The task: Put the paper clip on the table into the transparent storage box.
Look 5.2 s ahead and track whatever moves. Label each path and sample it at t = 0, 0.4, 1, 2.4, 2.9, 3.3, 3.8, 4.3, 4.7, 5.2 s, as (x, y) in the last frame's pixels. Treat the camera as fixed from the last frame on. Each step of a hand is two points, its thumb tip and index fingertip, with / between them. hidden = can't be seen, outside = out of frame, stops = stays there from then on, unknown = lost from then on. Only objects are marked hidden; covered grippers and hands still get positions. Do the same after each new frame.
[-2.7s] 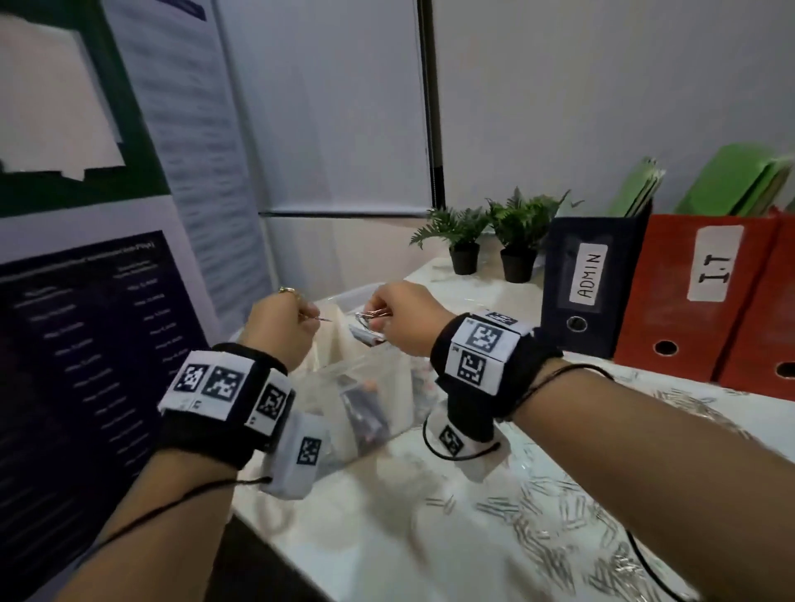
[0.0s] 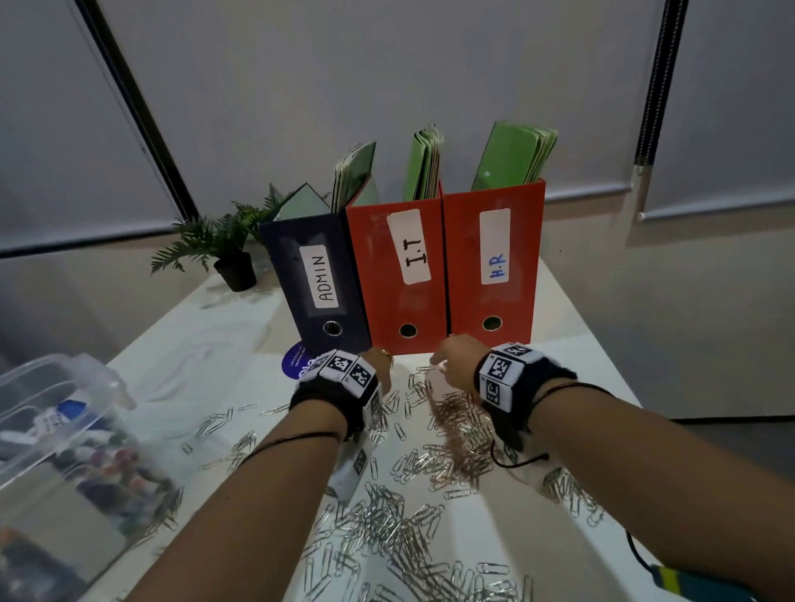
bunch of silver paper clips: hidden hidden hidden hidden (157, 424) outside hidden hidden hidden hidden
bunch of silver paper clips: hidden hidden hidden (424, 400) (245, 400) outside hidden hidden hidden hidden
right hand: (450, 364)/(433, 358) (443, 391)/(424, 398) (510, 431)/(510, 424) (436, 396)/(425, 391) (230, 392)/(228, 377) outside outside outside outside (141, 583)/(128, 568)

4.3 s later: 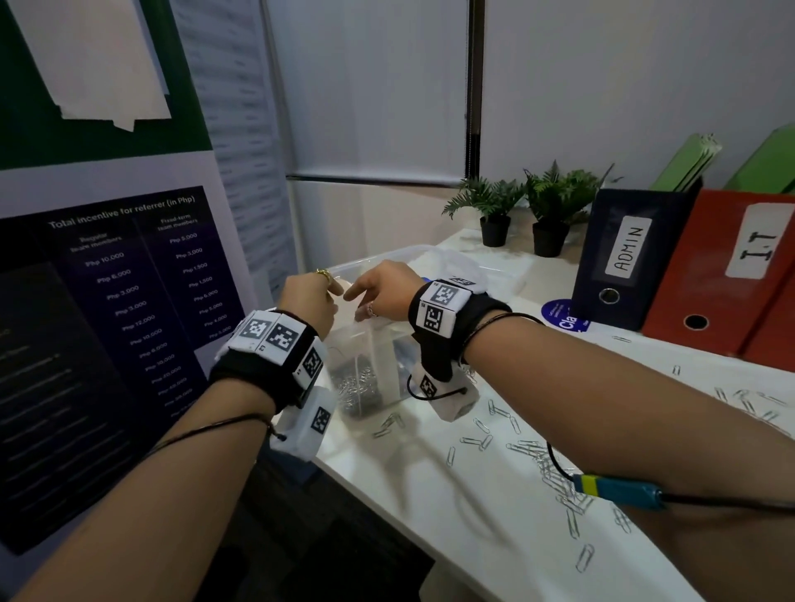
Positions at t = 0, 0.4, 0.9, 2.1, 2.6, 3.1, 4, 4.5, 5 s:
bunch of silver paper clips: hidden hidden hidden hidden hidden (481, 428) (487, 441) (449, 368) (352, 297)
left hand: (329, 302)/(335, 290) (340, 312)/(352, 295) (393, 416)/(391, 412) (408, 392)/(426, 364) (469, 436)/(449, 413) (490, 470)/(468, 408) (481, 440)/(470, 435) (451, 372)/(448, 372) (350, 294)/(346, 292)
right hand: (359, 316)/(347, 297) (391, 305)/(378, 291) (483, 397)/(463, 388) (482, 367)/(468, 359) (481, 407)/(464, 409) (509, 423)/(511, 425) (513, 420)/(500, 428) (495, 438)/(481, 421) (502, 429)/(493, 428)

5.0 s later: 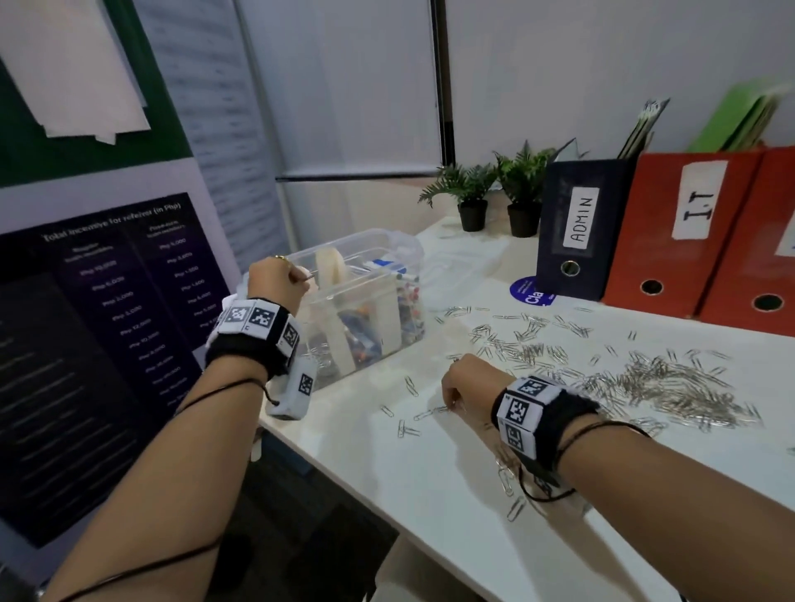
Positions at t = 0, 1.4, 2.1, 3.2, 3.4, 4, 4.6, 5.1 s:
bunch of silver paper clips: (441, 408) (293, 277) hidden hidden hidden hidden hidden hidden
bunch of silver paper clips: hidden hidden hidden (585, 427) (591, 422) (519, 332) (289, 277) hidden
left hand: (303, 279)/(302, 278) (267, 296)/(252, 260) (335, 288)/(325, 241) (524, 456)/(530, 440) (514, 430)/(527, 436) (445, 332)/(467, 334) (267, 285)/(273, 298) (277, 285)/(276, 254)
right hand: (454, 399)/(448, 399) (285, 273)/(281, 267) (406, 297)/(403, 283) (608, 420)/(584, 414) (608, 412)/(591, 410) (521, 326)/(503, 322) (286, 278)/(288, 270) (309, 281)/(304, 277)

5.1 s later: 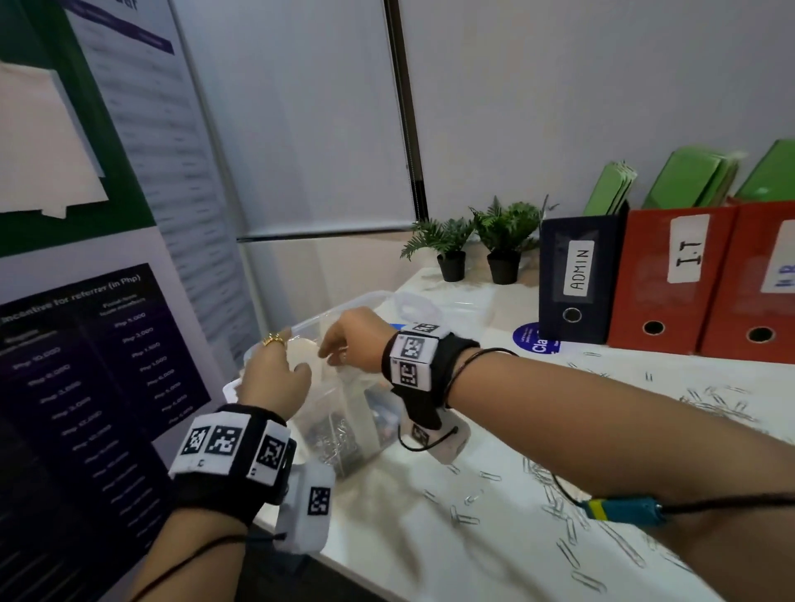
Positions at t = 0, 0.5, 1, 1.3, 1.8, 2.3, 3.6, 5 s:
bunch of silver paper clips: hidden hidden hidden (610, 444) (610, 446) hidden (531, 375) hidden
bunch of silver paper clips: hidden hidden hidden (633, 437) (629, 438) (651, 433) (580, 378) hidden
left hand: (296, 368)/(288, 332) (555, 429)/(542, 392) (649, 499)/(590, 426) (625, 473)/(594, 428) (594, 424)/(588, 423) (650, 465)/(623, 430) (531, 349)/(530, 349) (279, 370)/(292, 349)
right hand: (332, 361)/(324, 355) (643, 361)/(627, 362) (645, 405)/(630, 406) (648, 434)/(627, 423) (648, 421)/(621, 418) (666, 428)/(638, 419) (581, 367)/(562, 371) (325, 364)/(310, 351)

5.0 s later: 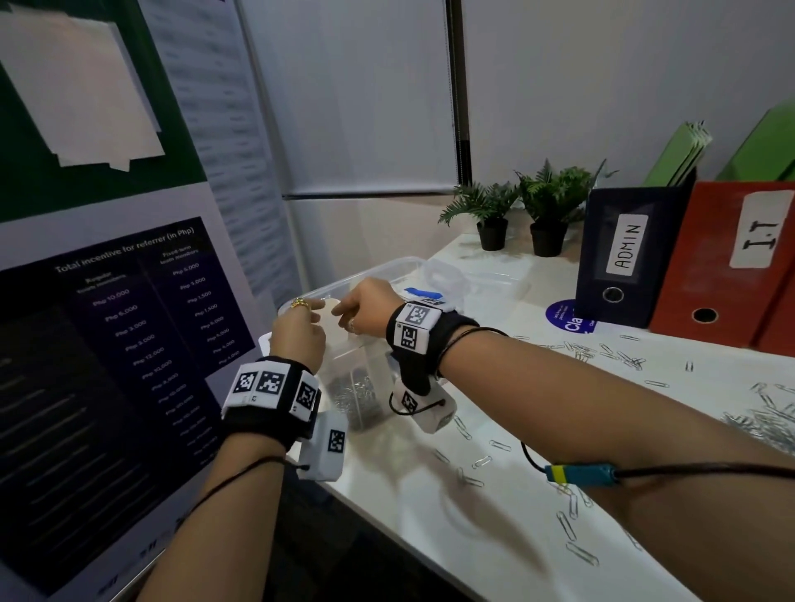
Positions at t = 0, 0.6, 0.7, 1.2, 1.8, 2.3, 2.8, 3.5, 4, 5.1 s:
bunch of silver paper clips: hidden hidden hidden (662, 476) (658, 481) (651, 462) (495, 371) hidden hidden hidden
left hand: (308, 326)/(320, 308) (512, 446)/(518, 409) (552, 489)/(557, 444) (610, 530)/(591, 432) (591, 492)/(599, 473) (573, 437)/(579, 438) (330, 305)/(332, 302) (294, 331)/(299, 287) (461, 335)/(453, 305) (677, 488)/(689, 487)
right hand: (350, 325)/(337, 311) (560, 402)/(541, 394) (610, 434)/(588, 417) (668, 509)/(643, 468) (687, 497)/(646, 480) (671, 457)/(631, 445) (486, 361)/(470, 356) (333, 327)/(314, 321) (540, 370)/(527, 348) outside/(758, 512)

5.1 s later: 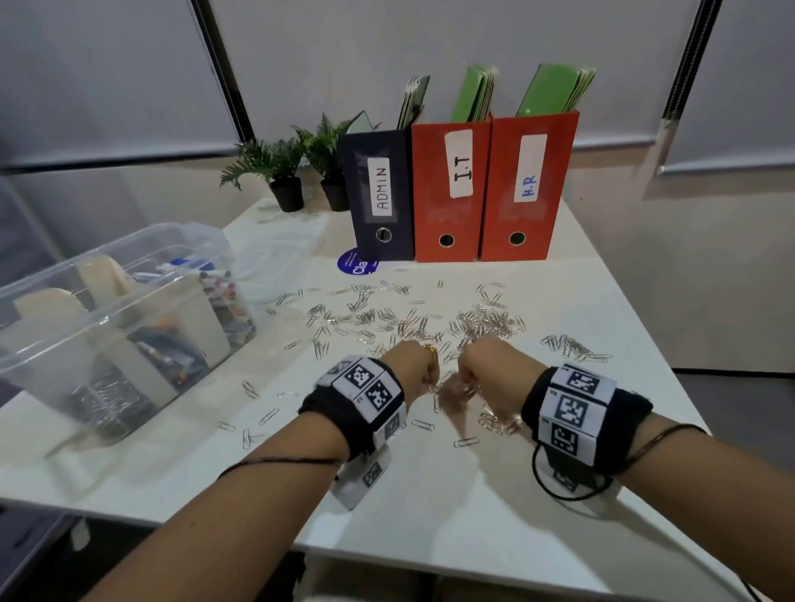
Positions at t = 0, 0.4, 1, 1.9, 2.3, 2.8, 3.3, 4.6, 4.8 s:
bunch of silver paper clips: (434, 386) (424, 337) (50, 264) hidden hidden hidden hidden hidden hidden
bunch of silver paper clips: (467, 389) (462, 366) (298, 310) hidden hidden hidden hidden hidden hidden
bunch of silver paper clips: hidden hidden hidden hidden hidden hidden hidden (335, 329) (325, 343)
left hand: (422, 379)/(432, 375) (404, 338)/(415, 327) (68, 258)/(65, 243) (9, 333)/outside (6, 325)/outside (234, 312)/(240, 276) (283, 324)/(279, 309) (312, 342)/(312, 326) (329, 360)/(312, 332)
right hand: (487, 371)/(471, 376) (473, 350)/(447, 353) (285, 308)/(280, 295) (11, 323)/(12, 306) (42, 310)/(53, 291) (318, 268)/(308, 272) (319, 307)/(316, 308) (353, 303)/(335, 303) (342, 338)/(332, 328)

